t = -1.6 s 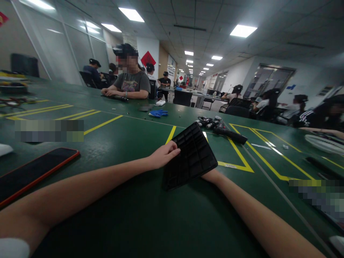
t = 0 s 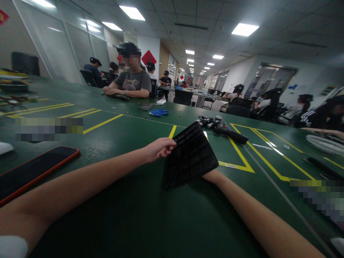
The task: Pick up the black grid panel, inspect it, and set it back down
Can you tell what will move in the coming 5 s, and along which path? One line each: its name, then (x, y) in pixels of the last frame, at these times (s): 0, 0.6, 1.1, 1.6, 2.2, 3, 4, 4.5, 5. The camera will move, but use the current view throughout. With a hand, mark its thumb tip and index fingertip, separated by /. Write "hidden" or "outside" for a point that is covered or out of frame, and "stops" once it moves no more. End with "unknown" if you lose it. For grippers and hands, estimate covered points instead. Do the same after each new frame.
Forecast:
black grid panel: (190, 156) (175, 133) (134, 127) (134, 126) (134, 126) (134, 126) (171, 128) (196, 156) (195, 155)
small black plastic block: hidden (202, 147) (228, 149) (232, 152) (227, 149) (228, 149) (208, 145) hidden hidden
left hand: (176, 146)/(174, 145) (167, 136)/(162, 133) (137, 125)/(130, 127) (167, 148)/(176, 145) (193, 218)/(204, 210) (167, 143)/(167, 144) (164, 132)/(159, 133) (185, 157)/(184, 151) (172, 140)/(172, 141)
right hand: (188, 162)/(182, 149) (201, 152)/(201, 144) (225, 149)/(232, 146) (186, 160)/(187, 150) (224, 148)/(228, 142) (226, 151)/(228, 147) (206, 149)/(206, 142) unknown

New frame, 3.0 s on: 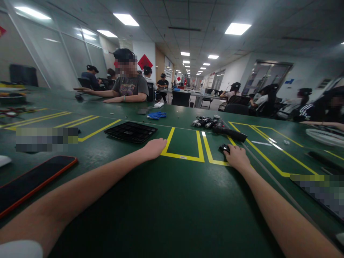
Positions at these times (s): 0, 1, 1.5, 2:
black grid panel: (131, 132) (167, 131) (193, 159) (192, 158)
small black plastic block: (226, 149) (205, 146) hidden hidden
left hand: (164, 146)/(165, 147) (160, 136)/(156, 137) (182, 160)/(182, 154) (169, 144)/(168, 145)
right hand: (224, 151)/(227, 147) (203, 150)/(203, 143) unknown

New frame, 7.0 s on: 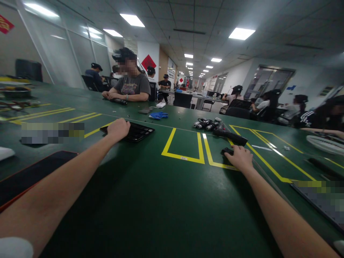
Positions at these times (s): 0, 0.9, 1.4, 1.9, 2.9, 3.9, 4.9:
black grid panel: (129, 131) (130, 132) (130, 132) (130, 132) (187, 152) (191, 159) (192, 158)
left hand: (132, 123)/(134, 124) (188, 197)/(196, 190) (170, 146)/(167, 146) unknown
right hand: (226, 151)/(231, 146) (223, 150)/(227, 145) (226, 153)/(228, 149) (226, 153)/(228, 148) (189, 161)/(188, 153) (188, 163)/(183, 151) unknown

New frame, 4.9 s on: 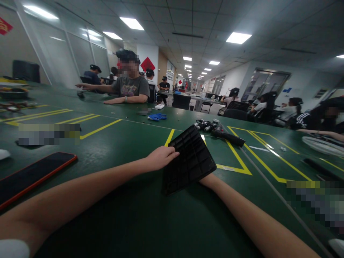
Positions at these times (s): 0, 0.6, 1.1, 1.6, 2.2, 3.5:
black grid panel: (189, 159) (189, 158) (160, 134) (126, 132) (126, 131) (130, 132)
small black plastic block: hidden hidden (204, 151) (220, 152) (224, 154) (218, 152)
left hand: (179, 155)/(172, 159) (180, 163)/(178, 154) (154, 138)/(148, 134) (129, 127)/(124, 128) (173, 158)/(178, 152) (129, 123)/(125, 126)

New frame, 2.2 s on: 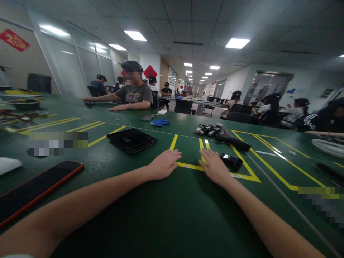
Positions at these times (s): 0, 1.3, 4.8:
black grid panel: (132, 140) (135, 140) (194, 169)
small black plastic block: (231, 161) (224, 158) hidden
left hand: (179, 166)/(183, 159) (134, 130)/(130, 134) (178, 158)/(177, 157)
right hand: (201, 161)/(200, 152) (224, 159)/(226, 155) unknown

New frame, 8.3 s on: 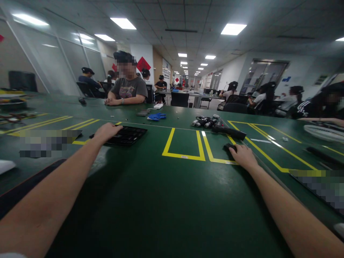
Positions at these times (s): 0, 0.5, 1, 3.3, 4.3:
black grid panel: (121, 135) (152, 134) (188, 153) (190, 160) (189, 159)
small black plastic block: (231, 148) (207, 148) hidden hidden hidden
left hand: (123, 125)/(116, 127) (150, 137)/(142, 139) (179, 154)/(177, 151) (173, 158)/(174, 160) (176, 153)/(174, 152)
right hand: (230, 148)/(233, 146) (206, 151)/(208, 146) (187, 164)/(185, 154) (187, 166)/(182, 151) (186, 164)/(180, 151)

